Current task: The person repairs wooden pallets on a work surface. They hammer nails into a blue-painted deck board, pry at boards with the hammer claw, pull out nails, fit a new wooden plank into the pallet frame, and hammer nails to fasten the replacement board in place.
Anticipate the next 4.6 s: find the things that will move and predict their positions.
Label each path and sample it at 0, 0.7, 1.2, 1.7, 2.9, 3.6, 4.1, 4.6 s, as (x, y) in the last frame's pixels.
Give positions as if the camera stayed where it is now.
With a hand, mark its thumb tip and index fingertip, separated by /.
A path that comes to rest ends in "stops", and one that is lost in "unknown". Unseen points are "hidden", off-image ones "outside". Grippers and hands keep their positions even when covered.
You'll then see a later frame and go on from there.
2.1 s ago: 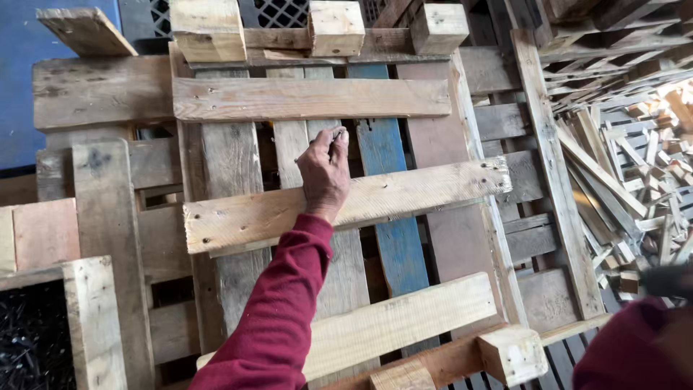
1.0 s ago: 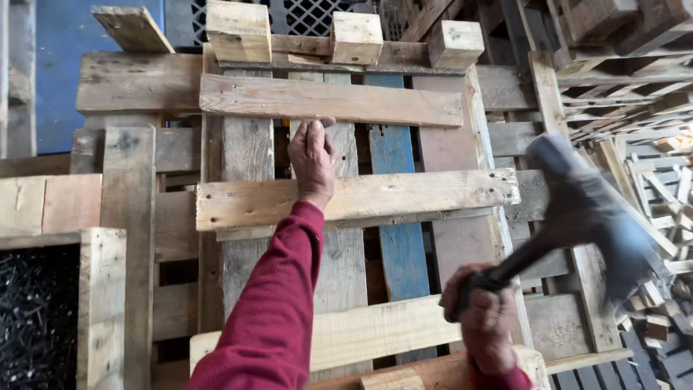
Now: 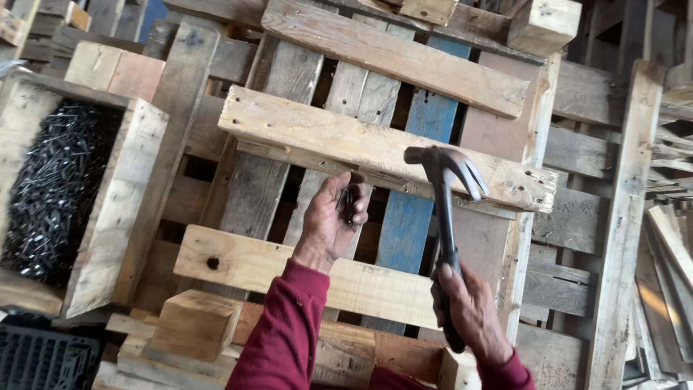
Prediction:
claw hammer with black grip: (445, 222) (456, 226) (442, 217) (454, 205) outside (429, 206) (467, 235) (465, 253)
handful of nails: (348, 204) (366, 218) (356, 140) (362, 141) (306, 92) (305, 90) (229, 169) (170, 231)
left hand: (344, 173)/(359, 178) (368, 192)/(376, 200) (388, 146)/(385, 139) (390, 150)/(389, 141) (313, 81)/(303, 73) (311, 76)/(315, 84) (258, 166)/(263, 182) (196, 227)/(187, 223)
right hand: (446, 268)/(436, 280) (448, 265)/(442, 276) (444, 261)/(440, 269) (463, 248)/(455, 260) outside/(656, 257) (451, 234)/(447, 241) (502, 253)/(519, 246) (472, 286)/(480, 288)

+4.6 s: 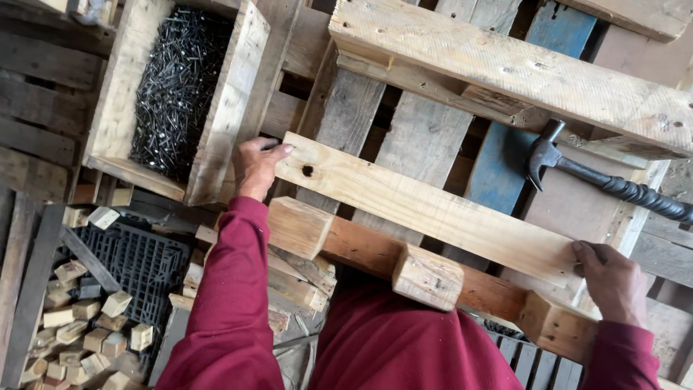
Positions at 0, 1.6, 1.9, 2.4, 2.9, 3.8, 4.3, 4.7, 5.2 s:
handful of nails: (269, 145) hidden hidden hidden hidden hidden (410, 384) outside outside
pale plank with knot hole and one stained face: (431, 214) (386, 285) (379, 287) (392, 284) (414, 283) (409, 272) (396, 276) (392, 278) (406, 284)
left hand: (292, 144)/(282, 140) (244, 241)/(247, 242) (242, 255)/(250, 232) (250, 246)/(249, 258) (256, 245)/(258, 240) (250, 240)/(257, 237) (412, 357)/(425, 365) (481, 380)/(495, 386) outside
right hand: (575, 240)/(581, 245) (613, 388)/(608, 370) outside/(608, 371) (609, 381)/(603, 357) (612, 378)/(597, 356) (606, 383)/(600, 356) (583, 386)/(590, 358) (554, 376)/(574, 364) outside/(593, 381)

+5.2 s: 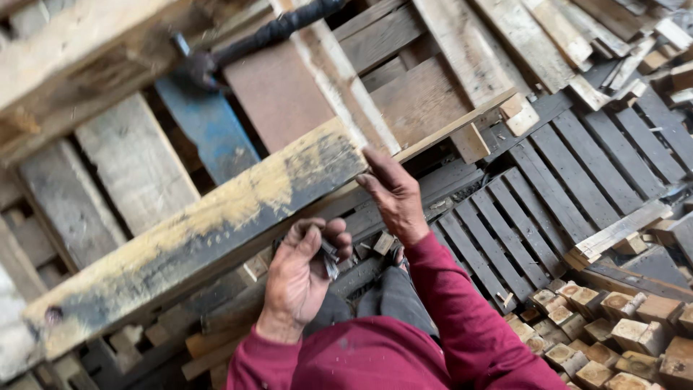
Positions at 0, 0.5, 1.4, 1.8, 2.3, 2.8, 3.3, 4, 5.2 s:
claw hammer with black grip: (247, 46) (247, 46) (302, 43) (347, 239) (345, 230) (387, 255) (359, 266) (387, 239) (560, 280)
handful of nails: (327, 255) (294, 196) (271, 139) (276, 140) (283, 141) (289, 142) (289, 145) (295, 136) (323, 141)
pale plank with knot hole and one stained face: (200, 233) (184, 238) stops
left hand: (308, 231)/(320, 221) (269, 168)/(286, 175) (282, 130)/(289, 142) (259, 134)/(262, 149) (261, 132)/(265, 151) (306, 139)/(300, 150) (310, 145)/(309, 150) (333, 155)/(335, 142) (327, 148)/(330, 135)
right hand: (361, 180)/(369, 147) (345, 176)/(336, 164) (358, 102)/(360, 88) (367, 278)/(383, 273) (356, 272)/(372, 273) (367, 289)/(364, 308) (329, 294)/(322, 312) (387, 275)/(384, 284) (528, 289)/(467, 287)

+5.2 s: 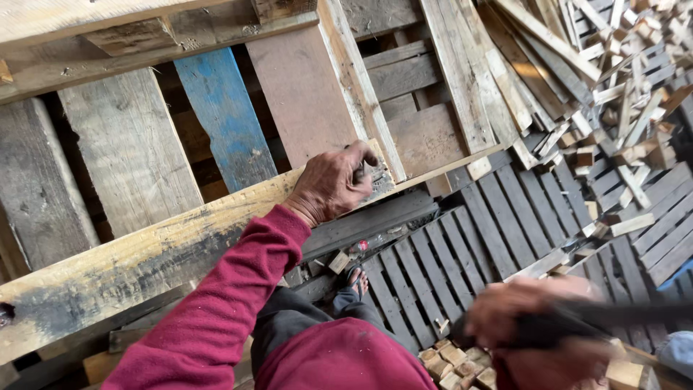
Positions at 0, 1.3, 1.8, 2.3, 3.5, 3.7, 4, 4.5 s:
claw hammer with black grip: (606, 317) (416, 244) (414, 235) (401, 219) (447, 228) (398, 221) (626, 318) (658, 239)
handful of nails: (360, 168) (303, 102) (305, 121) hidden (314, 150) (315, 148) (285, 131) (264, 142)
left hand: (363, 176)/(366, 164) (319, 111)/(313, 89) (319, 104)/(313, 124) (261, 165)/(277, 163) (350, 161)/(347, 152) (351, 162)/(349, 155) (287, 133)/(293, 120) (269, 137)/(267, 130)
right hand: (568, 322)/(502, 316) (419, 257)/(416, 287) (414, 256)/(406, 280) (402, 247)/(396, 273) (427, 283)/(410, 288) (404, 253)/(401, 272) (583, 318)/(499, 285) (628, 294)/(559, 303)

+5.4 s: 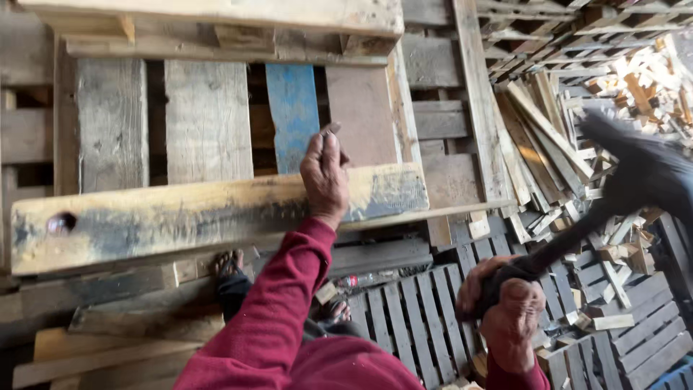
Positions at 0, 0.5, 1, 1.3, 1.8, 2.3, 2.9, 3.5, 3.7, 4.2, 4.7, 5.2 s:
claw hammer with black grip: (574, 233) (294, 307) (222, 224) (260, 382) (242, 177) (210, 151) (221, 176) (210, 165) (198, 153) (128, 39) (124, 21) (150, 79)
handful of nails: (330, 131) (230, 217) (107, 322) outside outside outside outside outside outside outside outside (7, 212)
left hand: (331, 135)/(341, 125) outside outside outside outside outside outside (5, 187)/outside (4, 184)/outside (25, 179)/(11, 176) (34, 177)/(22, 174) (5, 211)/(17, 205)
right hand: (513, 285)/(479, 286) (333, 338)/(333, 316) (272, 257)/(265, 254) (310, 343)/(306, 337) (264, 212)/(286, 212) (242, 149)/(256, 185) (259, 199)/(278, 202) (235, 188)/(267, 191) (229, 186)/(251, 191) (157, 140)/(168, 154) (147, 125)/(158, 143) (201, 118)/(225, 143)

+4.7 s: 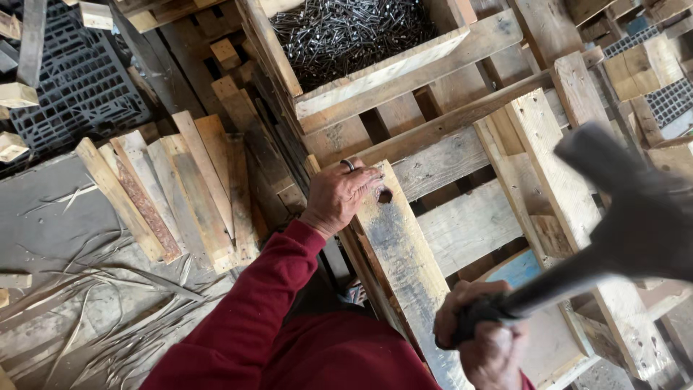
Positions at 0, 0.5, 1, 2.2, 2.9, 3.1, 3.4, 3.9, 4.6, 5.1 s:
claw hammer with black grip: (563, 280) (492, 245) (507, 248) (433, 241) (624, 309) (473, 248) (511, 260) (638, 303) (543, 260) (431, 286)
handful of nails: (349, 165) (343, 170) (338, 175) hidden (330, 183) (329, 181) (328, 189) (327, 202) (325, 223) (341, 235)
left hand: (377, 182)/(376, 174) (346, 173)/(348, 171) (357, 177)/(347, 178) (348, 169)/(352, 169) (352, 175)/(349, 175) (346, 174)/(343, 170) (349, 174)/(345, 173) (317, 170)/(338, 186) (308, 197)/(319, 190) (332, 209)/(338, 213)
right hand: (486, 307)/(460, 294) (485, 303)/(462, 308) (504, 295)/(477, 313) (441, 295)/(436, 303) outside/(626, 308) (440, 270)/(436, 287) outside/(659, 312) (626, 331)/(543, 303) (503, 237)/(482, 230) (447, 330)/(443, 329)

